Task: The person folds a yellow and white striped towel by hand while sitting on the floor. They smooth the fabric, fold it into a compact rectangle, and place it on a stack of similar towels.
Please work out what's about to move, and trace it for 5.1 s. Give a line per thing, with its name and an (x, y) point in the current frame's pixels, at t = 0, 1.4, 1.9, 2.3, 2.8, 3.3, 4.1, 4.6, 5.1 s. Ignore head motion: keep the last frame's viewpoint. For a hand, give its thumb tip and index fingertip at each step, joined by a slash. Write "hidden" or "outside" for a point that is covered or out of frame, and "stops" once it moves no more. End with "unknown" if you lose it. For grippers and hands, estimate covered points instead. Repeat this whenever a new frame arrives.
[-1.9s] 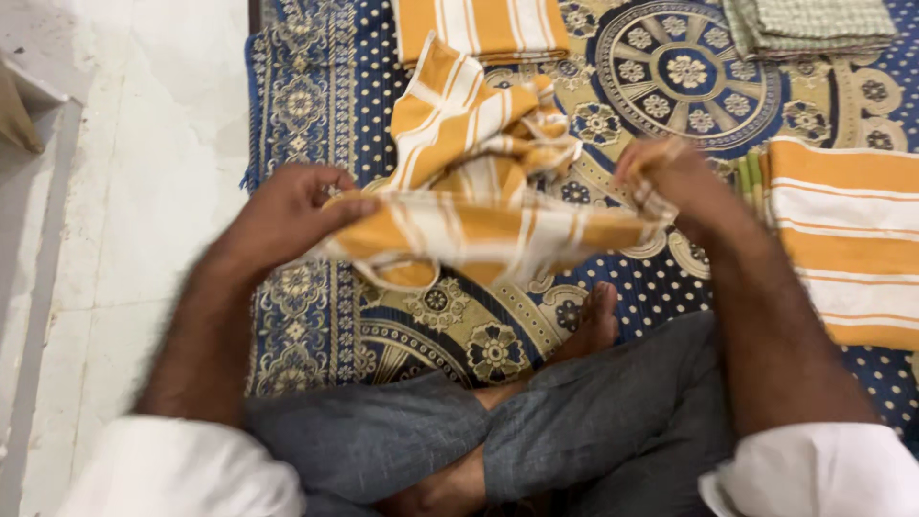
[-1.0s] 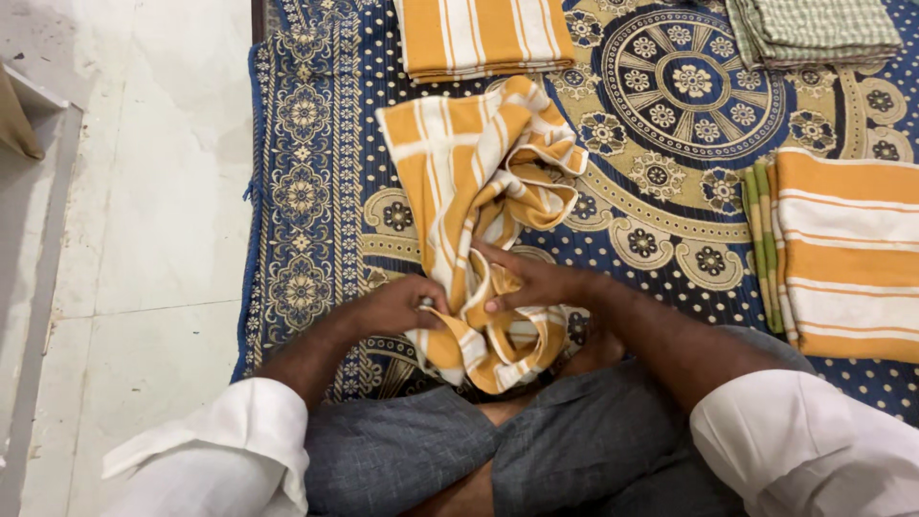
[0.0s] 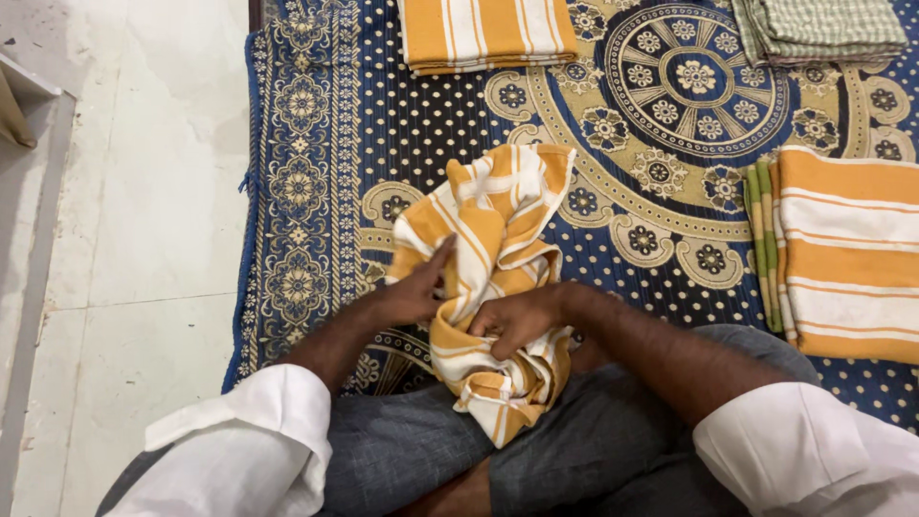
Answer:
yellow and white striped towel: (488, 280) (406, 211) (387, 197) (389, 203) (402, 228) (433, 259) (468, 323) (444, 182) (441, 160)
left hand: (468, 306)/(453, 227) (292, 192)/(280, 142) (382, 253)/(362, 196) (376, 269)/(350, 211) (416, 264)/(432, 223) (442, 333)/(460, 345) (464, 306)/(486, 281) (426, 258)/(403, 204) (270, 169)/(282, 141)
right hand: (499, 360)/(478, 359) (532, 249)/(504, 219) (513, 274)/(516, 207) (510, 340)/(464, 293) (484, 340)/(467, 332) (481, 308)/(468, 215) (473, 356)/(448, 344) (526, 215)/(513, 186) (552, 212)/(552, 226)

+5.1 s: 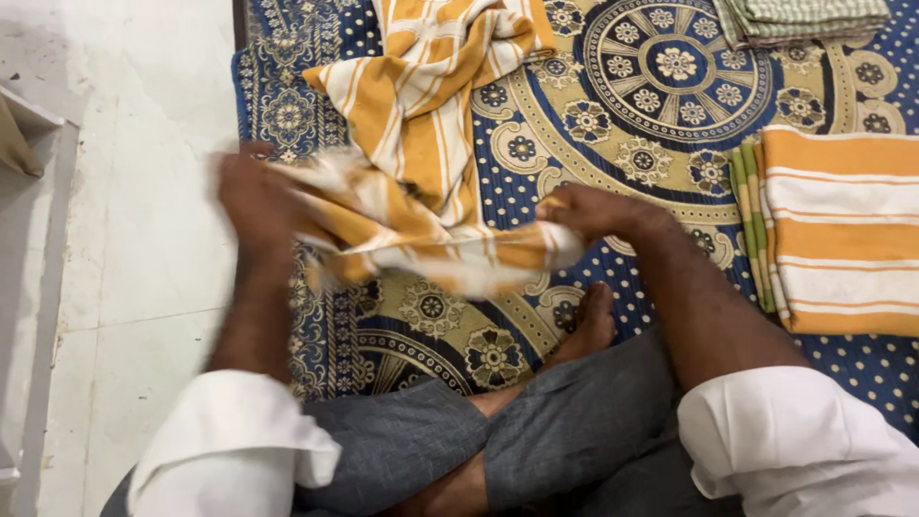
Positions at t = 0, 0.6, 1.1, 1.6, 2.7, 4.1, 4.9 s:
yellow and white striped towel: (428, 165) (410, 168) (401, 183) (406, 181) (416, 169) (433, 163) (423, 166)
left hand: (262, 182)/(272, 155) (425, 309)/(425, 222) (396, 302)/(395, 283) (396, 316)/(408, 296) (401, 275)/(400, 252) (354, 227)/(357, 211) (281, 154)/(281, 158)
right hand: (541, 211)/(542, 225) (483, 299)/(462, 291) (486, 289)/(467, 235) (467, 323)/(423, 272) (534, 225)/(525, 196) (653, 103)/(650, 107) (572, 185)/(549, 171)

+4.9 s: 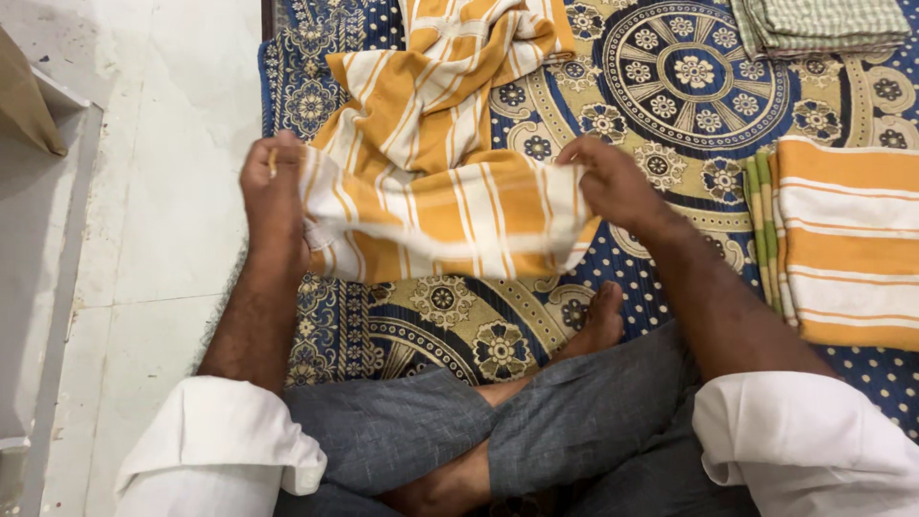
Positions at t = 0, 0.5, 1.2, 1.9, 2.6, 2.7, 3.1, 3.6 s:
left hand: (299, 140)/(299, 145) (334, 207)/(322, 199) (397, 234)/(368, 219) (362, 166)/(360, 176) (346, 150)/(352, 175) (378, 164)/(386, 179) (331, 149)/(335, 168) (327, 154)/(326, 166)
right hand: (586, 183)/(564, 168) (559, 217)/(563, 212) (544, 211)/(549, 201) (538, 168)/(539, 180) (542, 180)/(539, 187) (516, 203)/(513, 202) (537, 171)/(536, 177) (531, 184)/(537, 181)

